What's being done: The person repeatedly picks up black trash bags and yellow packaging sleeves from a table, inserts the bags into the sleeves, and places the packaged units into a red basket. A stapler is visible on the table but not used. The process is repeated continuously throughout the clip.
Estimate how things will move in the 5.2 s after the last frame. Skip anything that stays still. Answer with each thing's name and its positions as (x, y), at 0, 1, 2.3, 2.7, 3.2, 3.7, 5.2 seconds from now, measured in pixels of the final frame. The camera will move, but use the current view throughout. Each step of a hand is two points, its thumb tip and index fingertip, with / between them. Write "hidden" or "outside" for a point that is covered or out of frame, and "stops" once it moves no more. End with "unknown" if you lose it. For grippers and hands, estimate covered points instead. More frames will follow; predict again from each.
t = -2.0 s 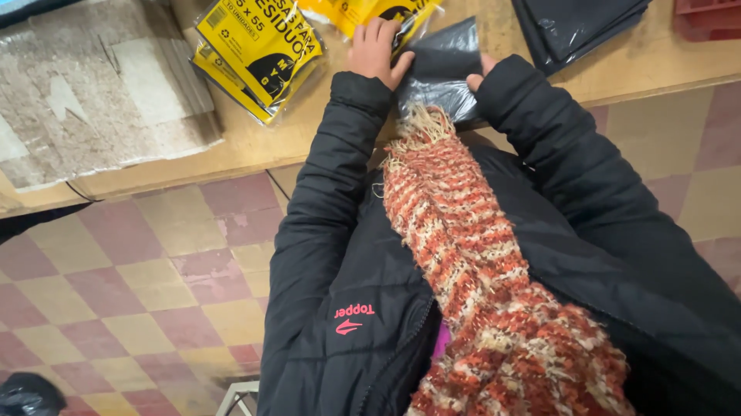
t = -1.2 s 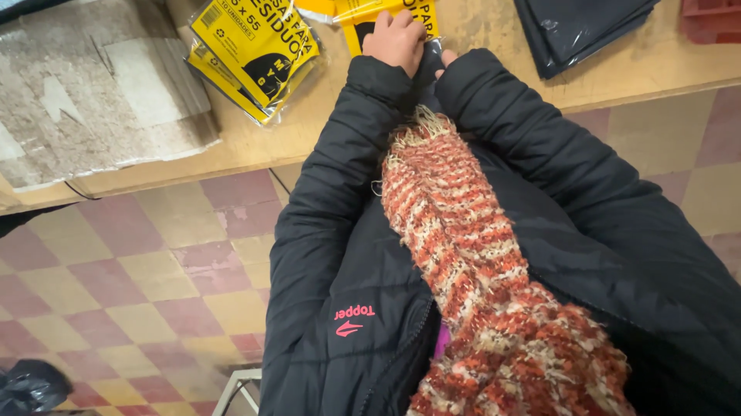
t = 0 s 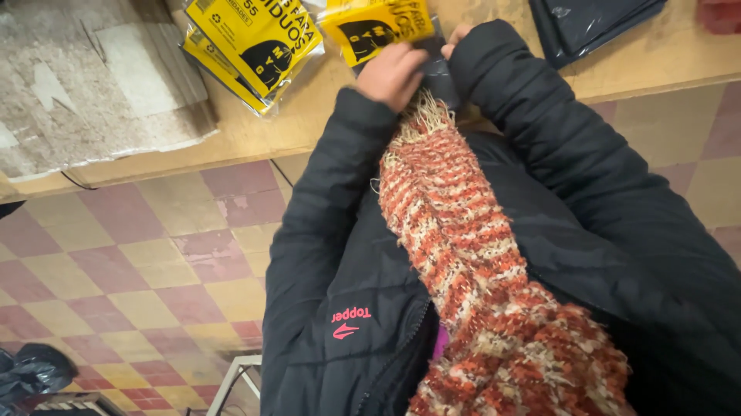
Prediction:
folded black trash bag: (435, 72) (412, 69) (410, 78) (408, 56) (405, 64) hidden hidden
yellow printed packaging sleeve: (377, 29) (378, 12) (387, 15) (376, 13) (374, 20) (387, 23) (196, 9)
folded black trash bag: (596, 18) (596, 18) (596, 18) (596, 18) (596, 18) (596, 18) outside
left hand: (416, 74)/(422, 54) (389, 40)/(387, 33) (352, 69)/(352, 72) (357, 82)/(354, 82) (354, 74)/(358, 79) (358, 94)/(357, 97) (304, 21)/(297, 14)
right hand: (444, 49)/(457, 45) (432, 49)/(437, 36) (442, 26)/(444, 24) (454, 31)/(457, 29) (433, 6)/(432, 10) (449, 61)/(453, 60) outside

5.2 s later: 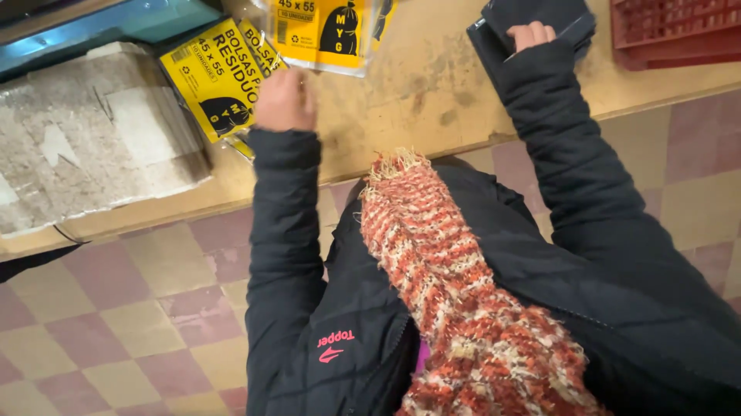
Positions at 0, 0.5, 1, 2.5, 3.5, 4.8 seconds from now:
folded black trash bag: (535, 25) (415, 83) (425, 89) (413, 92) (402, 96) (405, 89)
yellow printed packaging sleeve: (321, 30) (309, 28) (330, 37) (346, 41) (355, 48) (383, 66)
left hand: (308, 82)/(303, 77) (349, 24)/(341, 25) (357, 70)/(357, 62) (367, 83)/(358, 65) (376, 83)/(378, 72) (341, 98)/(346, 109)
right hand: (505, 51)/(503, 42) (420, 81)/(433, 39) (447, 88)/(447, 65) (442, 89)/(439, 56) (419, 40)/(416, 34) (434, 58)/(440, 66)

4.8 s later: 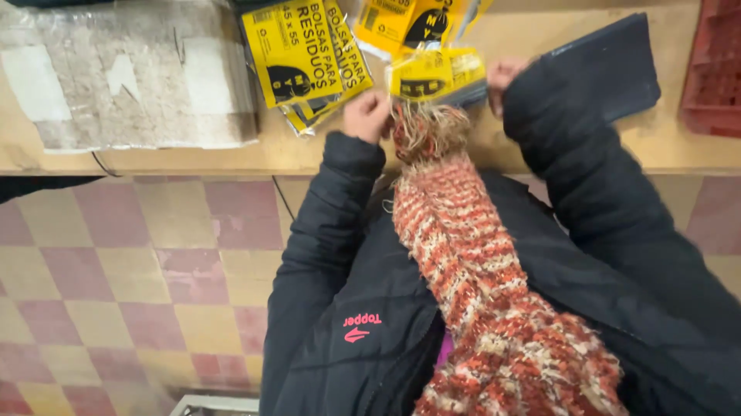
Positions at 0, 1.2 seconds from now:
yellow printed packaging sleeve: (437, 76) (290, 68)
folded black trash bag: (604, 69) (586, 85)
left hand: (393, 100)/(395, 111) (419, 73)/(415, 58)
right hand: (489, 77)/(493, 85) (596, 87)/(643, 54)

